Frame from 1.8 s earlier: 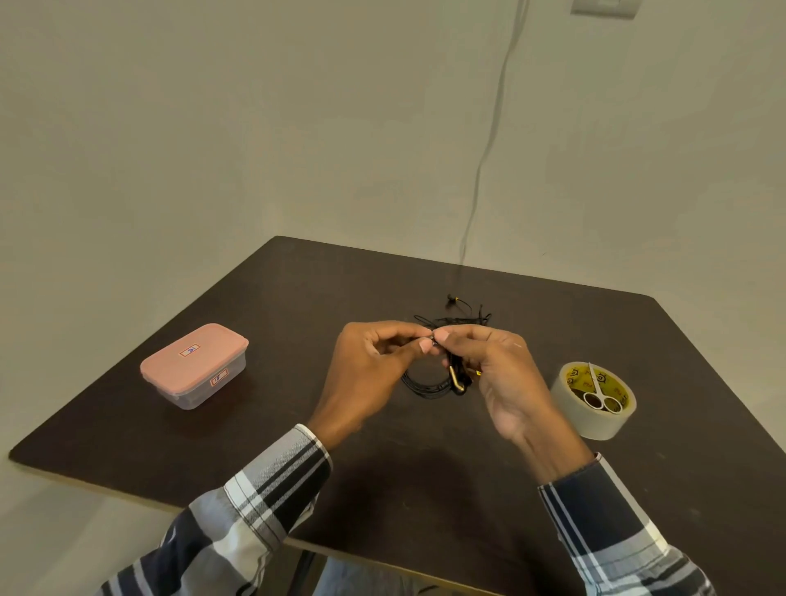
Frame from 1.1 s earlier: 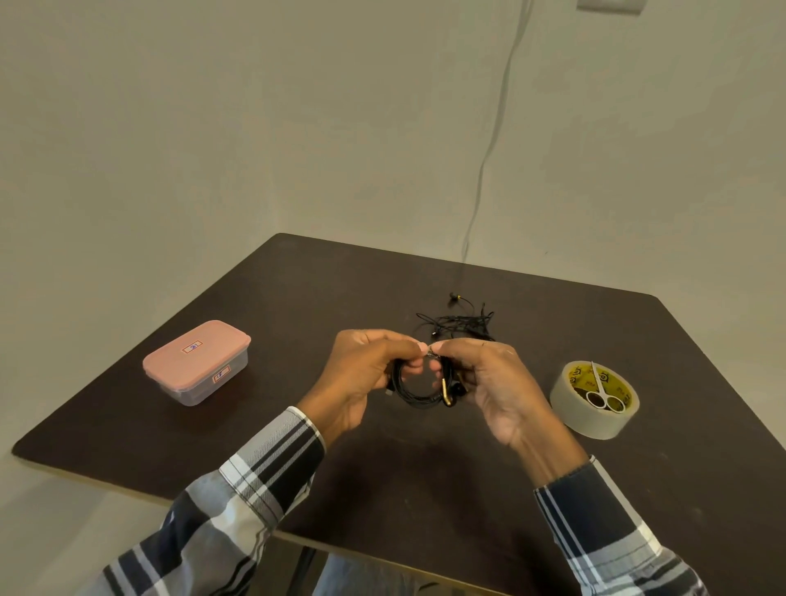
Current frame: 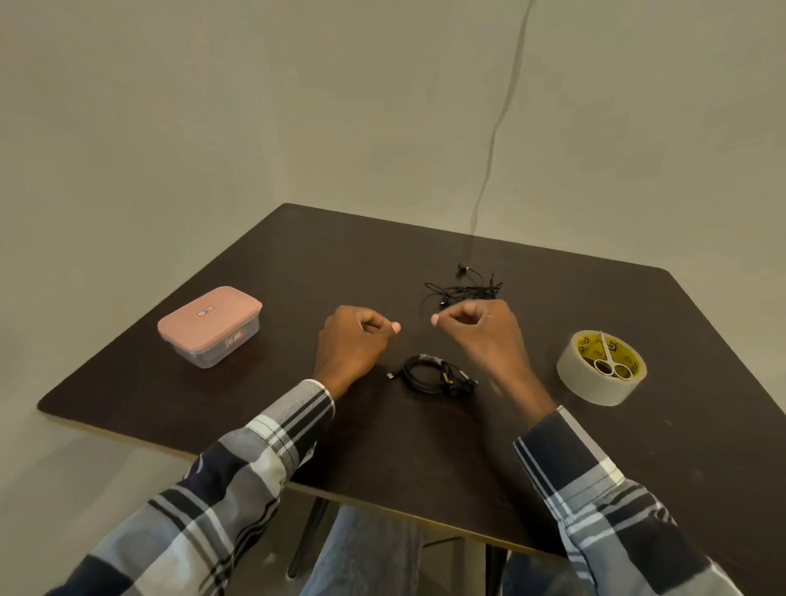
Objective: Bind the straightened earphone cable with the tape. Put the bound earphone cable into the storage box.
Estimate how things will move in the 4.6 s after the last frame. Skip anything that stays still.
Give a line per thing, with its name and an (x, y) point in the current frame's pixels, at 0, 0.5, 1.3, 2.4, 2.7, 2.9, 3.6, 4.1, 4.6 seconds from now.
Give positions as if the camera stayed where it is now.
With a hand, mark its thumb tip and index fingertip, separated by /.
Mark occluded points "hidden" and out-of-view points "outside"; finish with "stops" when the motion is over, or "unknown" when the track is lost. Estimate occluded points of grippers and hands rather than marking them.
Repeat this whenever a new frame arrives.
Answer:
coiled black earphone cable bound with tape: (436, 375) (436, 375) (436, 375) (436, 375) (436, 375) (436, 375) (436, 375) (437, 369) (412, 320)
clear plastic storage box: (219, 343) (241, 335) (272, 324) (333, 330) (328, 326) (326, 327) (300, 332) stops
pink box lid: (210, 317) (210, 317) (287, 307) (339, 301) (344, 274) (334, 300) (322, 301) stops
left hand: (399, 323)/(394, 334) (263, 290)/(262, 296) (286, 333)/(246, 279) (330, 361)/(312, 295) (331, 358)/(306, 284) (329, 353)/(301, 281) (338, 280)/(332, 258) (423, 357)/(414, 345) (403, 293)/(399, 299)
right hand: (433, 314)/(435, 323) (265, 285)/(268, 295) (301, 302)/(304, 294) (382, 298)/(368, 288) (376, 256)/(373, 255) (357, 280)/(359, 283) (435, 323)/(440, 328) (428, 364)/(443, 357) (426, 312)/(432, 309)

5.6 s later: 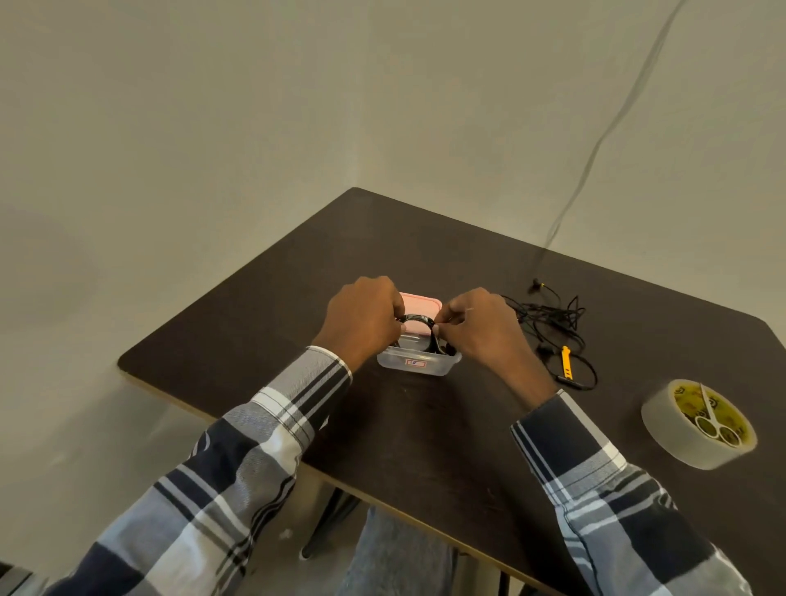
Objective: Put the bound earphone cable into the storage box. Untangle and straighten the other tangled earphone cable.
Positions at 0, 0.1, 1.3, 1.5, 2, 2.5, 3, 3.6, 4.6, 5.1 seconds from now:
coiled black earphone cable bound with tape: (420, 334) (419, 339) (374, 331) stops
clear plastic storage box: (419, 355) (419, 355) (390, 340) (355, 333) (384, 338) stops
pink box lid: (419, 307) (419, 307) (391, 293) (363, 285) (507, 316) stops
black earphones with yellow tie: (554, 332) (554, 332) (554, 332) (554, 332) (554, 332) (554, 332) (584, 327) (610, 329) (561, 328) (586, 349)
left hand: (403, 314)/(402, 306) (401, 317)/(397, 311) (356, 285)/(355, 297) (326, 276)/(324, 296) (360, 251)/(355, 263) (544, 351)/(543, 348) (567, 363)/(562, 365) (631, 254)/(595, 272) (590, 249)/(567, 258) (645, 268)/(631, 264)
right hand: (438, 324)/(436, 321) (442, 328)/(434, 324) (425, 305)/(412, 311) (400, 299)/(388, 306) (463, 298)/(457, 302) (591, 359)/(589, 354) (578, 374)/(580, 378) (688, 269)/(676, 298) (691, 335)/(679, 335) (628, 272)/(622, 265)

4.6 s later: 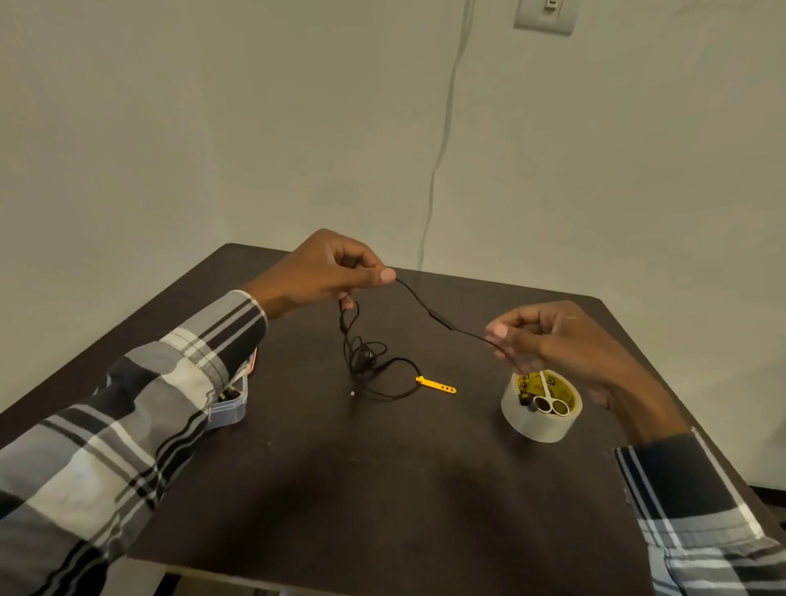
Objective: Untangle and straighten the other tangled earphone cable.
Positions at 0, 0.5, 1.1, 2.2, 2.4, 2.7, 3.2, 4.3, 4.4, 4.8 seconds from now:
black earphones with yellow tie: (372, 350) (388, 366) (401, 357) (364, 284) (364, 275) (371, 299) (389, 233) (432, 178) (432, 173) (425, 177)
left hand: (392, 273)/(383, 283) (433, 282)/(428, 280) (417, 302)/(419, 309) (400, 252)/(351, 267) (391, 228)/(364, 264) (377, 219)/(352, 276) (336, 233)/(312, 267) (421, 107)/(409, 135) (422, 92)/(408, 118) (411, 78)/(402, 99)
right hand: (494, 330)/(488, 332) (426, 288)/(420, 282) (445, 269)/(441, 272) (482, 241)/(476, 250) (495, 230)/(488, 239) (482, 244)/(480, 251) (512, 241)/(509, 258) (470, 264)/(457, 276) (464, 278)/(450, 288) (450, 323)/(440, 323)

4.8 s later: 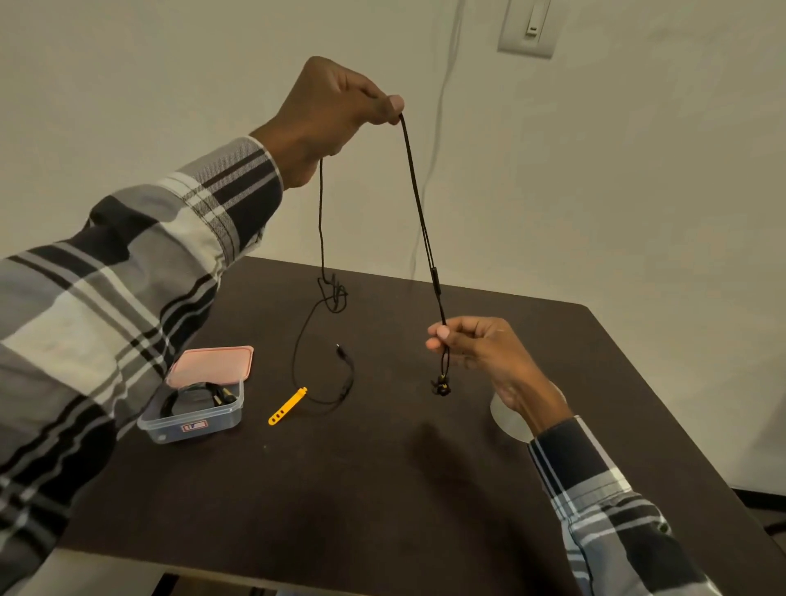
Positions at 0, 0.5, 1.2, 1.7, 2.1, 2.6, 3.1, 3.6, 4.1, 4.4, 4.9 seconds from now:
black earphones with yellow tie: (415, 190) (420, 211) (457, 174) (417, 241) (411, 284) (446, 209) (407, 234) (399, 356) (431, 226) (418, 349) (399, 364)
left hand: (400, 101)/(392, 120) (419, 145)/(415, 151) (449, 165)/(429, 193) (384, 209)/(378, 234) (432, 235)/(422, 264) (390, 228)/(390, 256) (378, 238)/(379, 261) (393, 247)/(392, 269) (375, 260)/(376, 276) (372, 262)/(378, 269) (401, 264)/(402, 270)
right hand: (440, 329)/(431, 329) (450, 347)/(446, 325) (492, 178)/(466, 190) (485, 304)/(479, 306) (423, 246)/(417, 233) (538, 176)/(527, 176) (478, 261)/(467, 218) (406, 246)/(396, 251) (517, 179)/(506, 180) (483, 256)/(466, 242) (387, 255)/(405, 271)

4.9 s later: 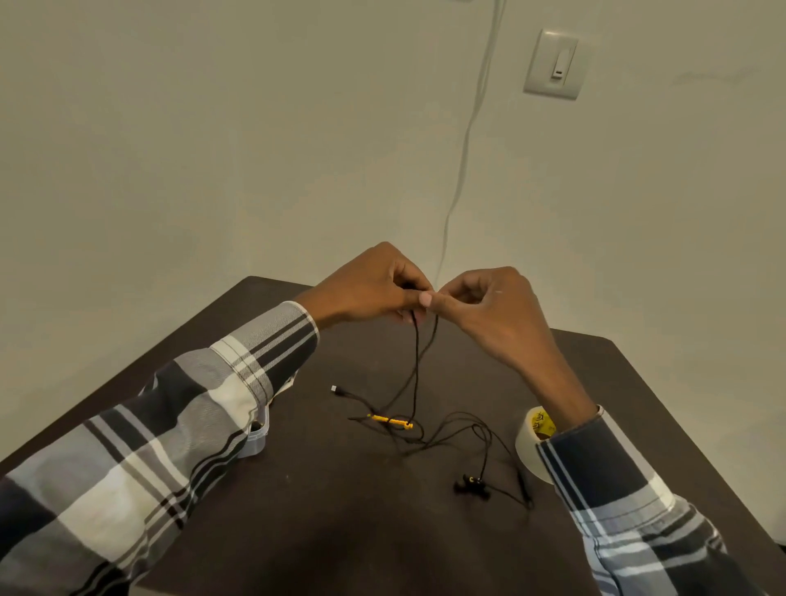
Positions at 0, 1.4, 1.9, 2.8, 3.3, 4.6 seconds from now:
black earphones with yellow tie: (427, 399) (452, 267) (443, 259) (458, 252) (489, 392) (436, 391)
left hand: (431, 299)/(431, 304) (407, 265)/(407, 261) (382, 217)/(368, 273) (382, 255)/(368, 301) (368, 272)/(374, 305) (421, 271)/(419, 289)
right hand: (419, 290)/(435, 306) (509, 275)/(503, 271) (504, 273)/(498, 273) (526, 271)/(516, 265) (487, 277)/(482, 283) (433, 270)/(427, 267)

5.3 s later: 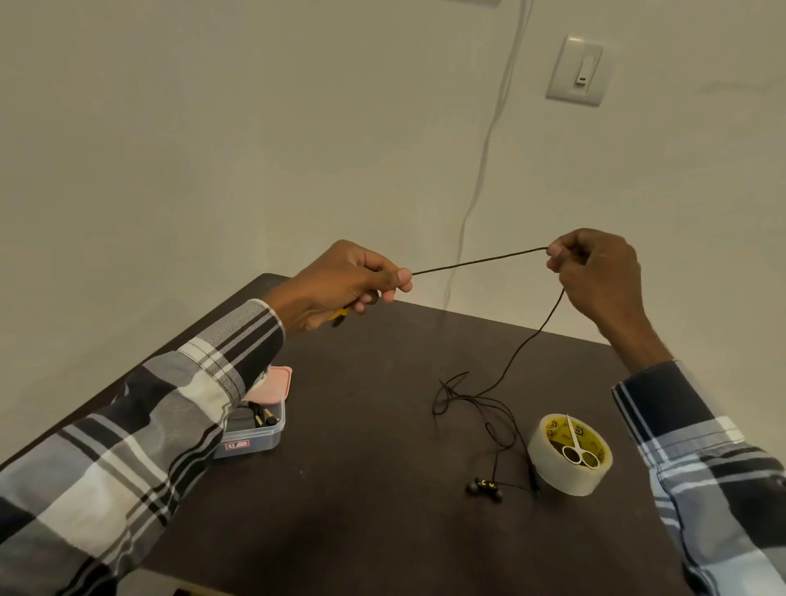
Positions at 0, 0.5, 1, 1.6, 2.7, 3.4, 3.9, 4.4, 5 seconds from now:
black earphones with yellow tie: (479, 391) (458, 391) (449, 389) (452, 396) (444, 410) (457, 442) (474, 432) (487, 418) (484, 434)
left hand: (408, 273)/(407, 288) (435, 293)/(435, 309) (433, 324)/(443, 341) (446, 359)/(446, 359) (435, 305)/(452, 310) (411, 237)/(452, 276) (432, 284)/(429, 320) (450, 344)/(448, 377) (418, 297)/(459, 304)
right hand: (559, 251)/(548, 257) (440, 291)/(437, 285) (455, 282)/(456, 298) (480, 265)/(475, 280) (467, 293)/(468, 305) (417, 341)/(410, 349) (426, 350)/(424, 370) (467, 289)/(461, 302) (448, 336)/(434, 343)

